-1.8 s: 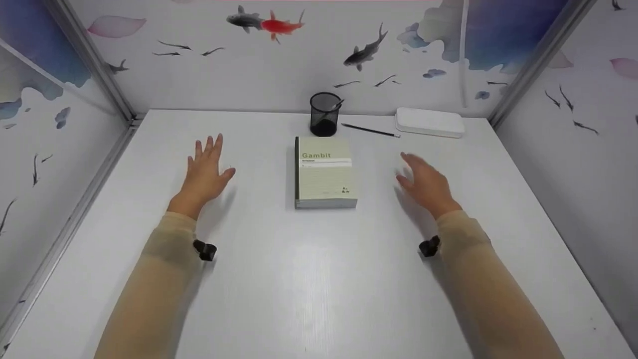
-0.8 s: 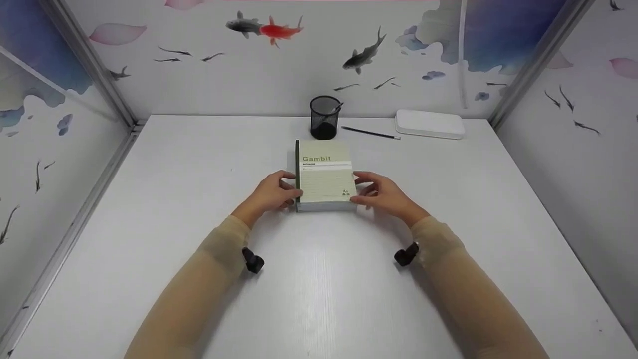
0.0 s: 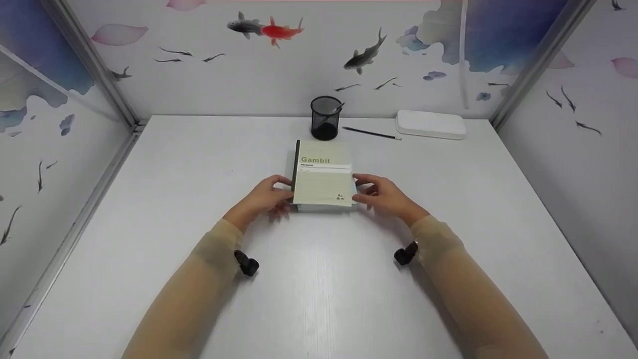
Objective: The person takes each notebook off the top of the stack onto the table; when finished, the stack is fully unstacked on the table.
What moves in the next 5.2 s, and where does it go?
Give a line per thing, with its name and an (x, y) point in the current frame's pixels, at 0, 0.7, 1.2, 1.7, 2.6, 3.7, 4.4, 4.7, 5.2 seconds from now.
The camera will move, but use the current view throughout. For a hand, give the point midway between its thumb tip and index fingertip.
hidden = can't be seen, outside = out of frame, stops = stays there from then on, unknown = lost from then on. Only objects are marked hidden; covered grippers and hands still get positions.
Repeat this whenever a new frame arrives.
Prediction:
olive Gambit notebook: (324, 171) (313, 170) (271, 162) (228, 169) (178, 178) stops
left hand: (299, 190) (288, 187) (245, 180) (201, 189) (151, 196) (153, 204) (255, 198) (278, 200) (304, 197)

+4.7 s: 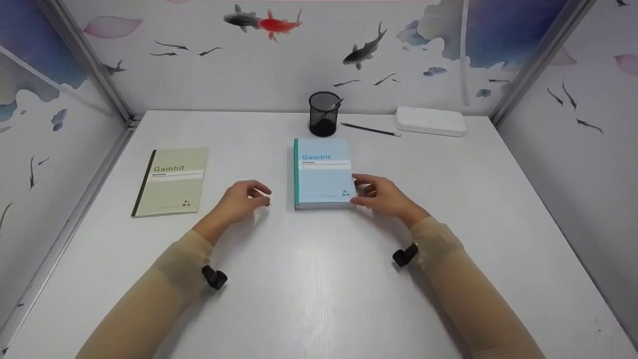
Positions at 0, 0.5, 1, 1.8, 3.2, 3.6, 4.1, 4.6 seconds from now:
blue Gambit notebook: (324, 170) (323, 169) (324, 168) (317, 171) (247, 168) (247, 176) stops
left hand: (275, 197) (302, 194) (301, 194) (291, 195) (222, 191) (224, 198) (224, 205) (244, 198)

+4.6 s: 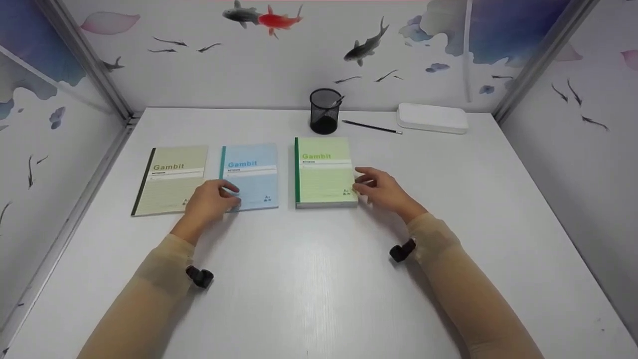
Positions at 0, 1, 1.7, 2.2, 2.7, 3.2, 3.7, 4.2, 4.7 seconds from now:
green Gambit notebook: (326, 169) (329, 169) (332, 171) (347, 164) (382, 160) (396, 168) (396, 174) stops
left hand: (245, 197) (302, 186) stops
right hand: (358, 178) (356, 180) (363, 180) (379, 176) (413, 172) (427, 177) (425, 187) (407, 183) (358, 181)

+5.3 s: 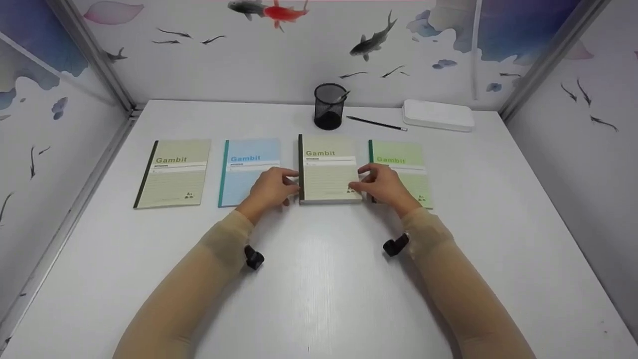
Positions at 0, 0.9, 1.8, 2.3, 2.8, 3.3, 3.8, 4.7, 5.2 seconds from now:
olive Gambit notebook: (330, 166) (335, 173) (396, 164) (438, 164) (464, 167) (467, 173) stops
right hand: (358, 180) (368, 178) (429, 176) (469, 178) (495, 180) (496, 183) (495, 191) (381, 171) (358, 165)

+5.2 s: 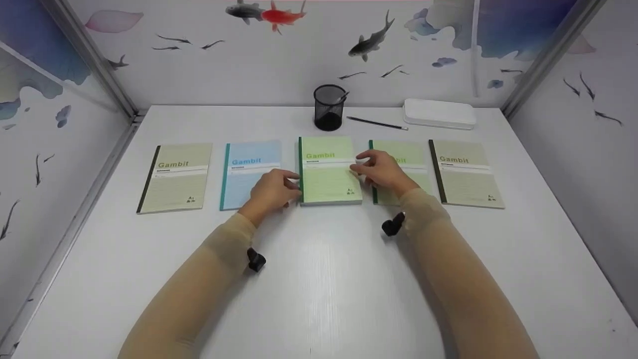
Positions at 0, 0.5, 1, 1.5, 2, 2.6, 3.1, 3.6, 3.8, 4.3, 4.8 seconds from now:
green Gambit notebook: (330, 168) (332, 167) (333, 167) (344, 170) (347, 191) (346, 230) (341, 255) stops
right hand: (358, 165) (360, 166) (363, 162) (374, 164) (378, 181) (377, 217) (373, 243) (375, 252) (375, 253) (373, 234) (364, 179)

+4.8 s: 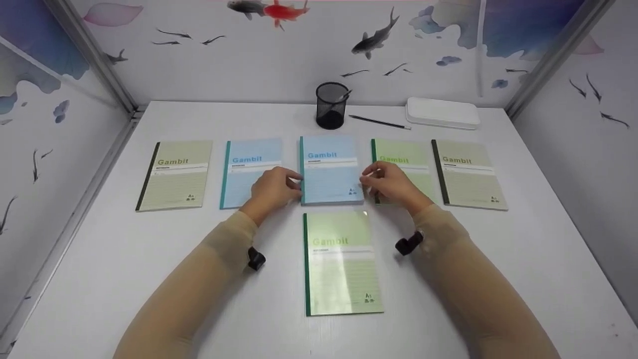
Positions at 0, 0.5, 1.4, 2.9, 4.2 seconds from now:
blue Gambit notebook: (331, 168) (331, 167) (333, 168) (382, 176) (421, 249)
right hand: (366, 179) (359, 162) (360, 164) (413, 171) (451, 241)

